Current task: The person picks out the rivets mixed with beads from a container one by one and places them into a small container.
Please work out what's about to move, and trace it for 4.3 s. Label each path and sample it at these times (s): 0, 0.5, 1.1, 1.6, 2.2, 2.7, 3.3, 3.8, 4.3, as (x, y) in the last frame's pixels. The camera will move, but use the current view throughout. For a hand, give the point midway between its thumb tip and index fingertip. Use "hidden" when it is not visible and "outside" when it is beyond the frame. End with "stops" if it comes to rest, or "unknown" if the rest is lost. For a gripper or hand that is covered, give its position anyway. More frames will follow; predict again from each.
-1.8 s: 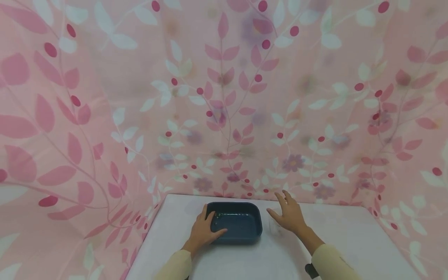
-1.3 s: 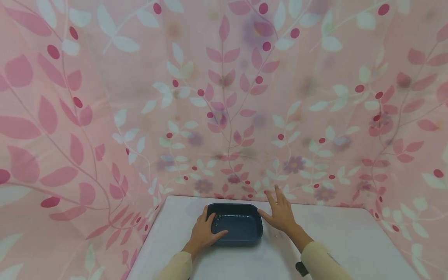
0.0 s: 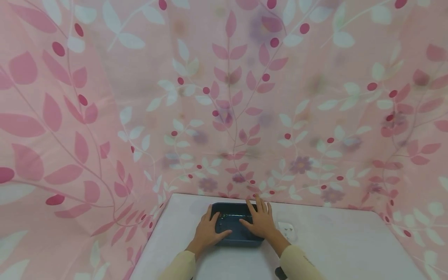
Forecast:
right hand: (242, 211) (234, 210) (226, 208) (219, 221) (216, 223) (217, 224) (217, 226) (218, 223) (221, 219)

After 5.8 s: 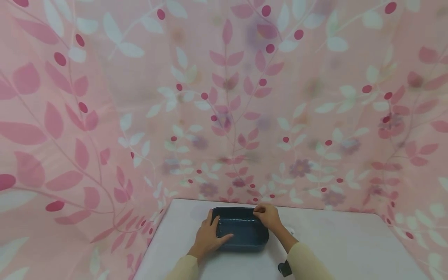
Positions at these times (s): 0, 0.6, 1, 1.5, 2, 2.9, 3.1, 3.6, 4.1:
small metal rivet: (254, 212) (263, 211) (268, 213) (275, 216) (282, 216) (291, 218) (291, 218) (291, 221) hidden
right hand: (253, 215) (262, 214) (268, 214) (275, 218) (282, 217) (292, 220) stops

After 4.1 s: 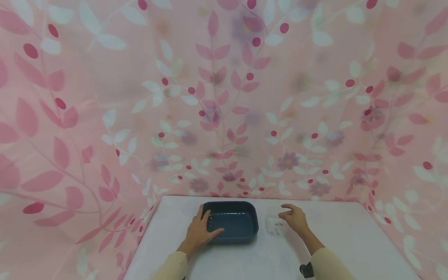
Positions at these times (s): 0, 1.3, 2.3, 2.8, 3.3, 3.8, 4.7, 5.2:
right hand: (280, 213) (278, 216) (248, 205) (229, 211) (216, 215) (212, 221) (210, 226) (208, 224)

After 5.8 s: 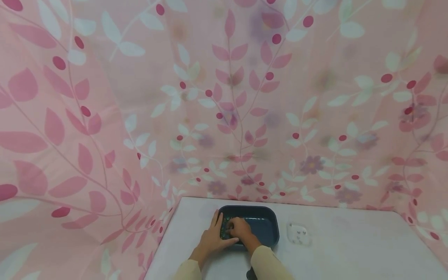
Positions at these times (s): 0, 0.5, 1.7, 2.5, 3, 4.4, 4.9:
small metal rivet: hidden hidden (234, 219) (252, 210) (267, 210) (302, 218) (302, 218)
right hand: (226, 232) (229, 231) (233, 221) (250, 212) (266, 211) (302, 219) (302, 220)

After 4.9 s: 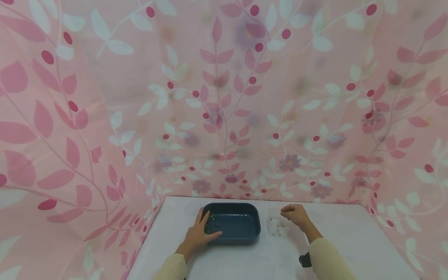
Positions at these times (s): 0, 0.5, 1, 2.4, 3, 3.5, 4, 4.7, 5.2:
right hand: (281, 214) (279, 211) (270, 195) (248, 205) (247, 207) (237, 211) (224, 216) (215, 220) (212, 227)

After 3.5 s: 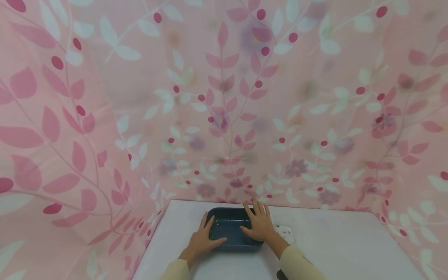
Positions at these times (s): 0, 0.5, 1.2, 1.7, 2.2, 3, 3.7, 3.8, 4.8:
right hand: (242, 217) (229, 221) (220, 226) (217, 232) (216, 233) (221, 233) (221, 234) (222, 234) (222, 230)

